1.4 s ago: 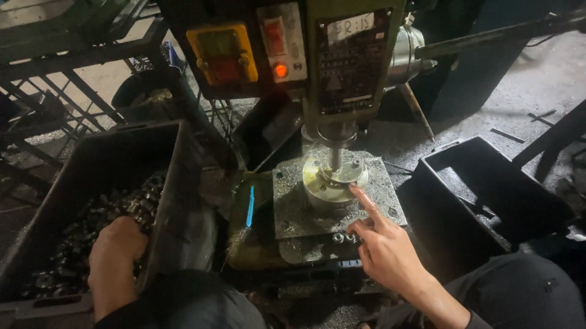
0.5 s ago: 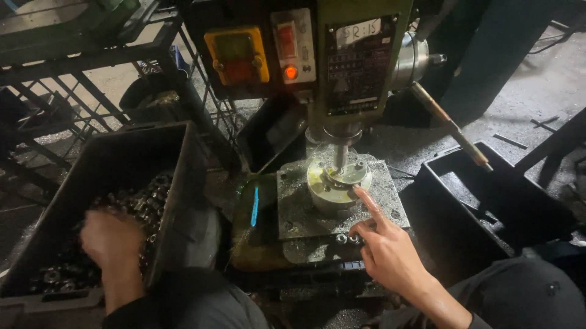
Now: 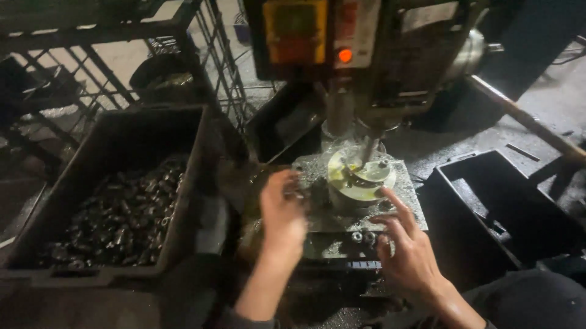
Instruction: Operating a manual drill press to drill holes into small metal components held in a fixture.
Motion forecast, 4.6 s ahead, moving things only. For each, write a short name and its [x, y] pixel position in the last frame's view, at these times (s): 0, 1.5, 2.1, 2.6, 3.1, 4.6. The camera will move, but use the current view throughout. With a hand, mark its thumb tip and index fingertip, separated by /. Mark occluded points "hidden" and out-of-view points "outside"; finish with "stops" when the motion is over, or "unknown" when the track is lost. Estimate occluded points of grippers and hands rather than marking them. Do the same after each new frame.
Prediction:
small metal bushing: [295, 190] [317, 197] [319, 199] [319, 200] [320, 201] [298, 194]
left hand: [295, 202]/[299, 173] [308, 217]/[315, 182] [304, 221]/[321, 192] [305, 222]/[321, 193] [307, 224]/[322, 192] [301, 207]/[297, 176]
right hand: [385, 236]/[375, 224] [382, 210]/[358, 175] [391, 195]/[383, 163] [394, 169]/[394, 151] [400, 158]/[408, 143] [332, 237]/[349, 195]

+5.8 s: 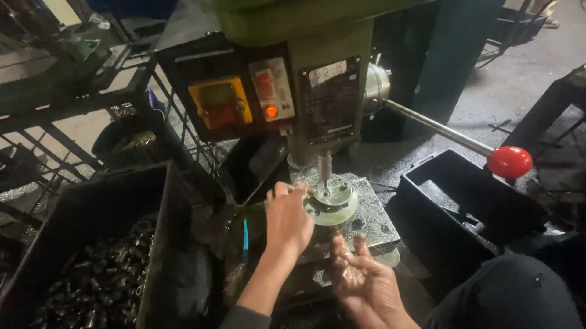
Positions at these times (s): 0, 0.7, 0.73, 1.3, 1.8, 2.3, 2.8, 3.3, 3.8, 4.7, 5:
small metal bushing: [325, 193] [322, 198] [321, 197] [314, 196] [511, 243] hidden hidden hidden hidden hidden hidden
small metal bushing: hidden hidden hidden hidden hidden [207, 222] [224, 226] [236, 231] [235, 235] [246, 236] [247, 236]
left hand: [292, 214]/[310, 192] [329, 202]/[319, 186] [329, 201]/[319, 185] [320, 205]/[309, 194] [529, 283]/[505, 243] [214, 234]/[224, 212] [231, 225]/[242, 221] [241, 241]/[254, 227] [242, 237]/[257, 232] [248, 242]/[265, 230] [252, 240]/[264, 229]
right hand: [344, 258]/[360, 236] [354, 259]/[362, 239] [354, 259]/[362, 239] [367, 258]/[372, 242] [355, 279]/[358, 269] [294, 243]/[305, 199] [298, 251]/[275, 221] [330, 208]/[328, 199] [328, 203]/[328, 199] [340, 209]/[326, 196] [339, 218]/[321, 196]

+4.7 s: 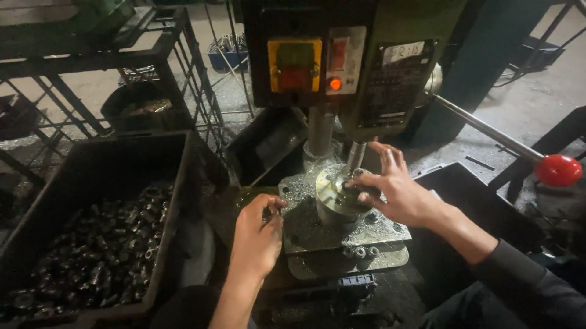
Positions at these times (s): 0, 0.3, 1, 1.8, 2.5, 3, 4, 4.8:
small metal bushing: [270, 212] [271, 213] [277, 215] [281, 217] [285, 217] [289, 216] [347, 184] [344, 185]
left hand: [273, 218]/[289, 209] [276, 217]/[288, 208] [284, 220]/[292, 211] [287, 221]/[293, 214] [287, 217]/[295, 209] [277, 237]/[300, 211] [346, 186]/[345, 171] [339, 192]/[340, 168]
right hand: [361, 200]/[348, 185] [358, 209]/[343, 185] [342, 210]/[349, 194] [351, 194]/[352, 190] [374, 158]/[368, 155] [372, 173]/[375, 151] [397, 209]/[399, 206] [401, 209]/[407, 209]

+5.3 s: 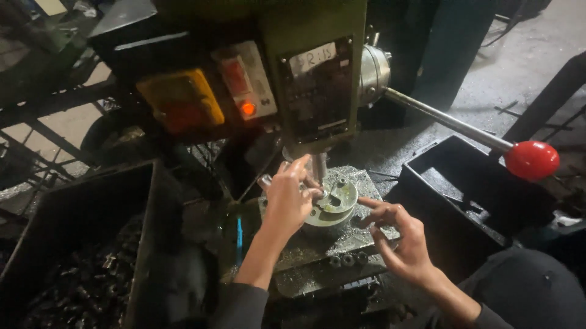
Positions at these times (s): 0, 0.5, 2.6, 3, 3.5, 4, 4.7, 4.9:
blue toothbrush: [239, 236] [239, 236] [273, 224] [315, 227] [316, 226] [235, 230] [236, 225] [235, 240]
drill press feed handle with red knob: [456, 125] [456, 125] [445, 120] [423, 144] [477, 109] [460, 124] [429, 145] [429, 145]
left hand: [314, 195]/[308, 156] [221, 217]/[218, 201] [275, 263]/[274, 228] [312, 253]/[314, 224] [313, 250]/[314, 217] [229, 248]/[239, 245] [241, 248]/[220, 224] [253, 259]/[212, 231]
right hand: [372, 226]/[372, 221] [369, 232]/[362, 224] [441, 7]/outside outside [502, 195]/[529, 147] [455, 202]/[513, 157] [381, 267]/[382, 222] [376, 265]/[373, 234]

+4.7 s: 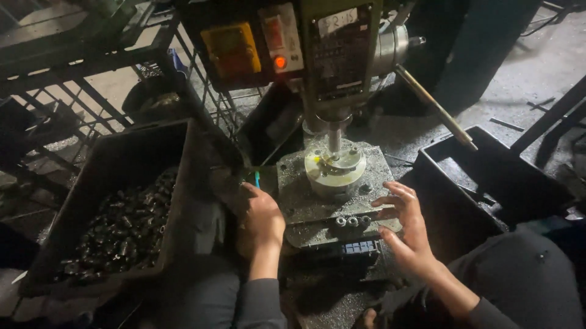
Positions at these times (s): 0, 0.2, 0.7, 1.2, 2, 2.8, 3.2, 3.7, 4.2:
small metal bushing: hidden hidden hidden hidden hidden [151, 191] [159, 182] [171, 198] [241, 188]
left hand: [259, 206]/[242, 183] [269, 216]/[235, 188] [130, 197]/[111, 193] [127, 236]/[125, 242] [133, 234]/[103, 236] [153, 194]/[154, 178] [152, 190]/[160, 186] [170, 204]/[172, 200] [250, 193]/[239, 168]
right hand: [381, 226]/[386, 187] [377, 225]/[377, 197] [368, 229]/[365, 229] [375, 215]/[370, 197] [398, 203]/[404, 188] [401, 204]/[400, 191] [402, 207]/[400, 191] [390, 204]/[386, 196] [356, 168]/[345, 143]

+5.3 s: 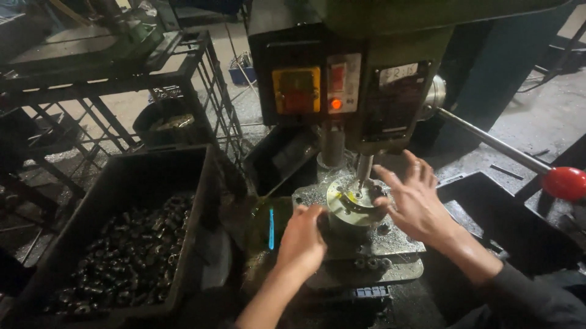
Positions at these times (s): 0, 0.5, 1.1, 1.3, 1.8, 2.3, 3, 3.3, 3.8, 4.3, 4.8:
small metal bushing: [321, 219] hidden hidden hidden hidden [298, 195] [306, 205] [300, 199] [302, 197] [304, 196] [318, 197]
left hand: [310, 233]/[329, 211] [339, 184]/[336, 191] [358, 200]/[351, 188] [362, 202]/[353, 186] [355, 201]/[349, 193] [301, 198]/[310, 185] [302, 221]/[310, 195] [292, 203]/[305, 190] [297, 181]/[302, 179] [297, 212]/[308, 186] [319, 210]/[319, 185]
right hand: [377, 197]/[375, 170] [390, 243]/[388, 228] [391, 250]/[389, 230] [390, 240]/[393, 229] [393, 249]/[388, 240] [519, 271]/[507, 256] [362, 242]/[351, 206] [363, 226]/[348, 193] [354, 203]/[363, 180] [358, 231]/[357, 196] [373, 207]/[391, 174]

